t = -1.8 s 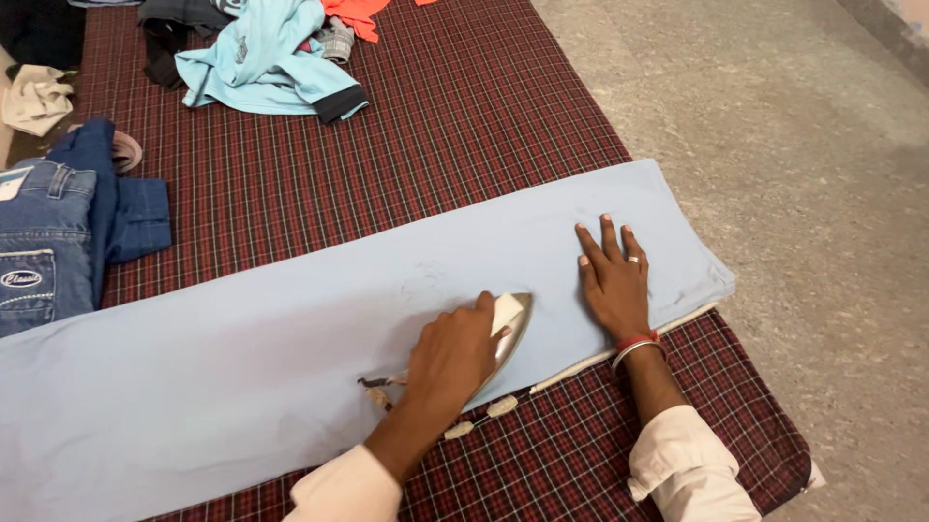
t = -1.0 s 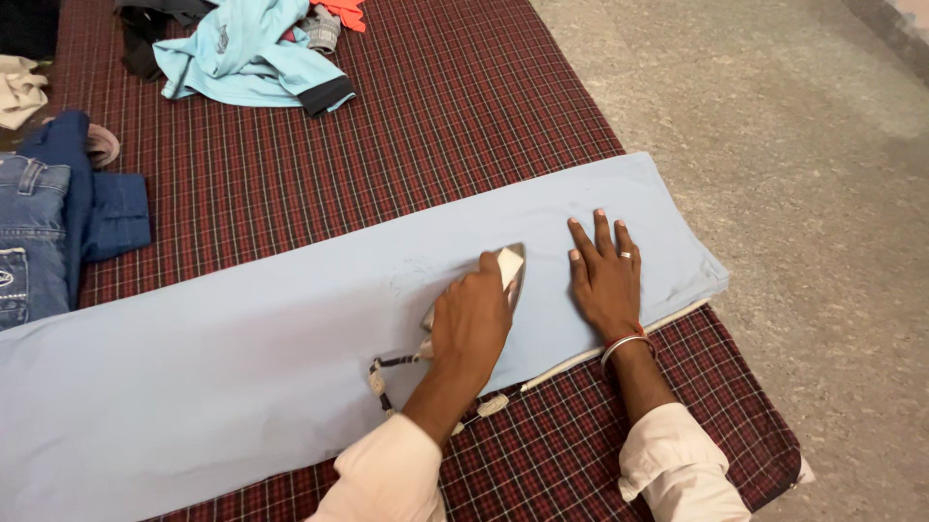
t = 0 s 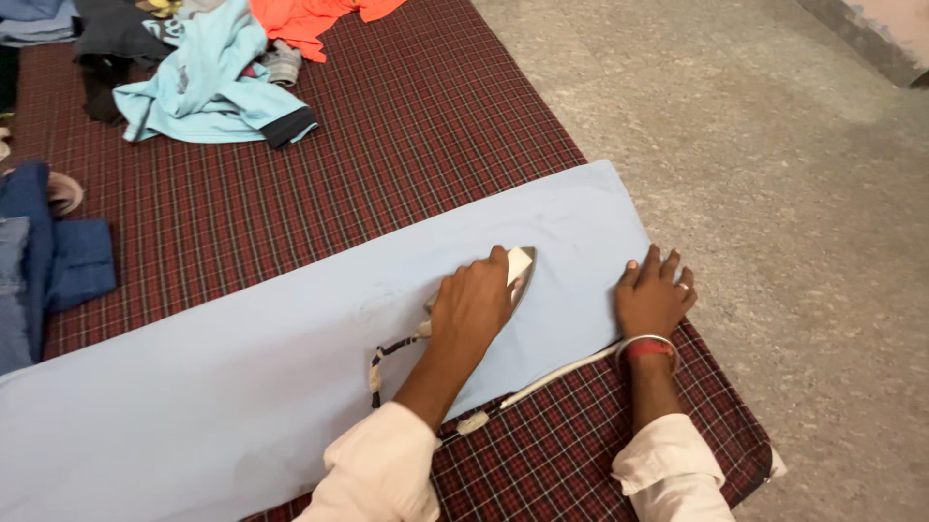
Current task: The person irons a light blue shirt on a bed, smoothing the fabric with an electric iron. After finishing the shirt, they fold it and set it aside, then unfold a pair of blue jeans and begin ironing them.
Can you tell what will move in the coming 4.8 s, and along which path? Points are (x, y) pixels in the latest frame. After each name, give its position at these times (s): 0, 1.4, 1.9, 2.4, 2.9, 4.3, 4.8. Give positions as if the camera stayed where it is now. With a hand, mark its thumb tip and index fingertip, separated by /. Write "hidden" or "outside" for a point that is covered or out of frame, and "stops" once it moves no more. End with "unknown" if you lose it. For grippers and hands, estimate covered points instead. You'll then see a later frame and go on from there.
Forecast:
white electric iron: (491, 289) (477, 252) (402, 334) (410, 260) (366, 361) (337, 305) (329, 354)
left hand: (511, 283)/(494, 268) (489, 243)/(483, 233) (417, 314)/(398, 309) (425, 242)/(406, 237) (385, 342)/(359, 342) (343, 286)/(325, 279) (340, 334)/(318, 328)
right hand: (632, 264)/(656, 245) (540, 271)/(546, 235) (512, 280)/(517, 241) (487, 287)/(484, 252) (483, 288)/(481, 251) (415, 306)/(421, 262) (417, 306)/(420, 263)

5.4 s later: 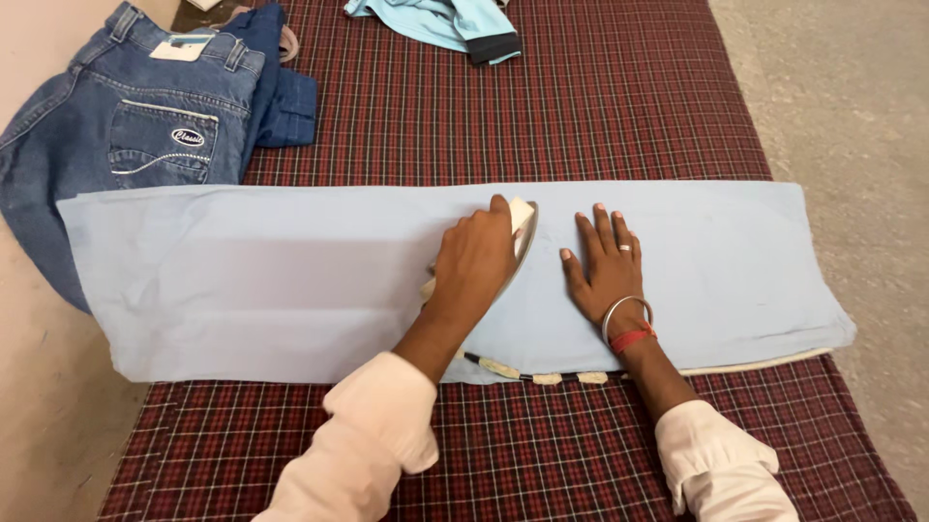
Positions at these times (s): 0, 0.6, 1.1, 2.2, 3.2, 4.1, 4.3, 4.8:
white electric iron: (493, 248) (512, 317) (538, 328) (472, 263) (455, 230) (419, 270) (420, 255) (422, 283)
left hand: (509, 232)/(495, 220) (538, 327)/(524, 299) (572, 337)/(564, 306) (471, 252)/(469, 239) (461, 217)/(449, 204) (416, 263)/(411, 248) (416, 242)/(414, 228) (423, 275)/(419, 265)
right hand: (567, 254)/(581, 215) (572, 253)/(579, 218) (577, 254)/(579, 219) (572, 254)/(578, 218) (542, 270)/(541, 229) stops

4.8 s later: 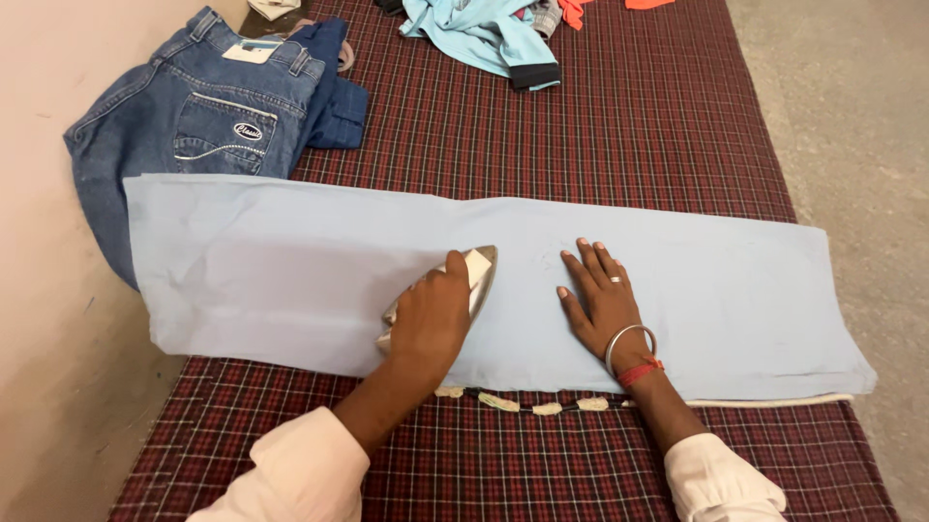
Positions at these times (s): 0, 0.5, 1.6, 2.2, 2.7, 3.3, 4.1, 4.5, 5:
white electric iron: (451, 291) (465, 262) (474, 301) (441, 307) (448, 279) (436, 300) (446, 271) (436, 294) (446, 268)
left hand: (452, 284)/(450, 274) (465, 253)/(464, 242) (478, 297)/(477, 277) (452, 298)/(436, 287) (445, 267)/(444, 256) (448, 290)/(432, 282) (442, 259)/(441, 247) (435, 286)/(431, 277) (442, 262)/(441, 248)

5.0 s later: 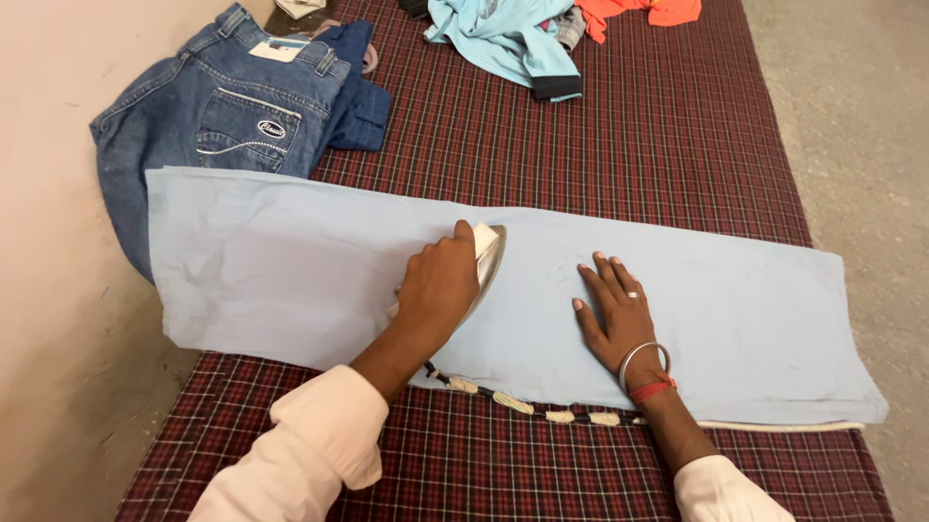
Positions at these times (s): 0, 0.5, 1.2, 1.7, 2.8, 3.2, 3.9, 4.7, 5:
white electric iron: (462, 270) (458, 294) (458, 287) (443, 313) (425, 306) (438, 263) (408, 296) (373, 278) (365, 278)
left hand: (457, 263)/(457, 249) (457, 289)/(455, 277) (458, 284)/(457, 267) (454, 297)/(438, 290) (422, 290)/(413, 280) (432, 249)/(427, 235) (423, 276)/(398, 266) (381, 257)/(357, 252) (373, 256)/(348, 255)
right hand: (578, 302)/(583, 266) (581, 304)/(586, 267) (578, 302)/(584, 266) (580, 304)/(584, 267) (577, 306)/(583, 269) (510, 300)/(510, 257) stops

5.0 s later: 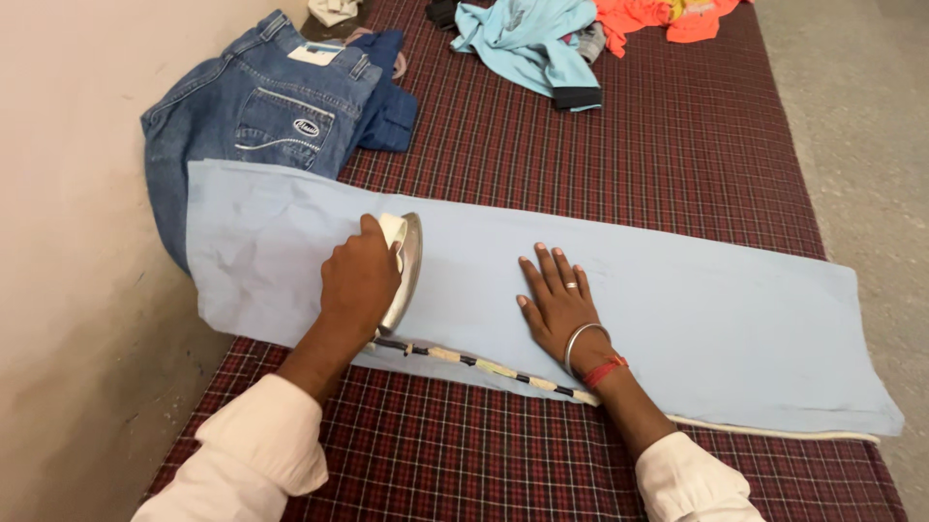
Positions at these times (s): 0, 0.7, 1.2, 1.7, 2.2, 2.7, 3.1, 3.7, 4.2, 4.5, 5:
white electric iron: (388, 267) (373, 253) (366, 242) (368, 256) (379, 239) (413, 290) (447, 265) (369, 273) (340, 246) (310, 269) (310, 256)
left hand: (397, 247)/(373, 244) (380, 228)/(356, 225) (371, 219)/(346, 216) (381, 236)/(355, 234) (391, 222)/(368, 211) (441, 280)/(419, 264) (467, 251)/(452, 233) (369, 251)/(354, 244) (343, 224)/(322, 219) (309, 242)/(287, 242) (306, 234)/(288, 228)

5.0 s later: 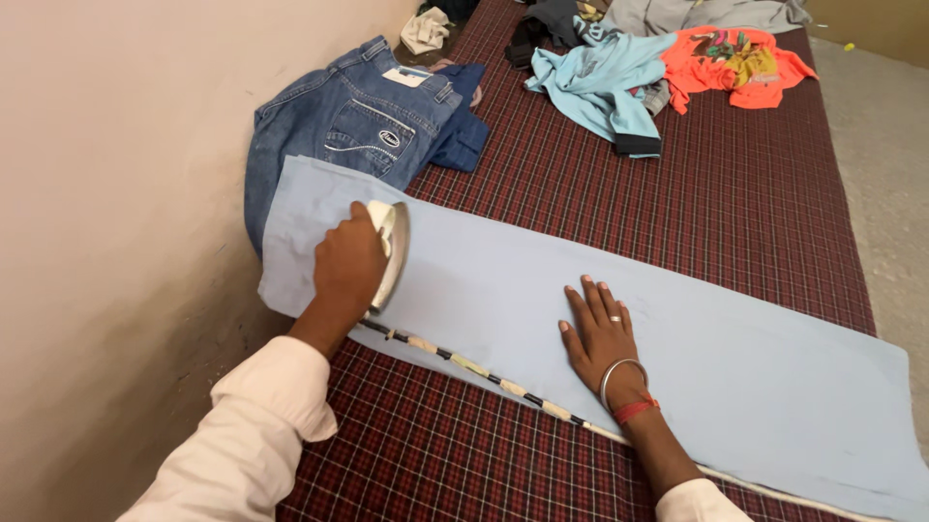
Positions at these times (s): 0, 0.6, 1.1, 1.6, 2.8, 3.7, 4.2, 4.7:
white electric iron: (376, 252) (360, 221) (351, 237) (350, 232) (485, 329) outside (624, 516) (627, 502)
left hand: (376, 231)/(361, 224) (359, 198)/(340, 192) (349, 211)/(328, 210) (342, 212)/(324, 204) (510, 322)/(514, 297) outside/(635, 513) outside/(700, 497) (631, 512)/(647, 460)
right hand: (565, 324)/(570, 288) (565, 325)/(570, 289) (566, 324)/(571, 289) (566, 325)/(572, 289) (569, 324)/(572, 288) (759, 442)/(748, 419) (800, 441)/(779, 429) (911, 496)/outside

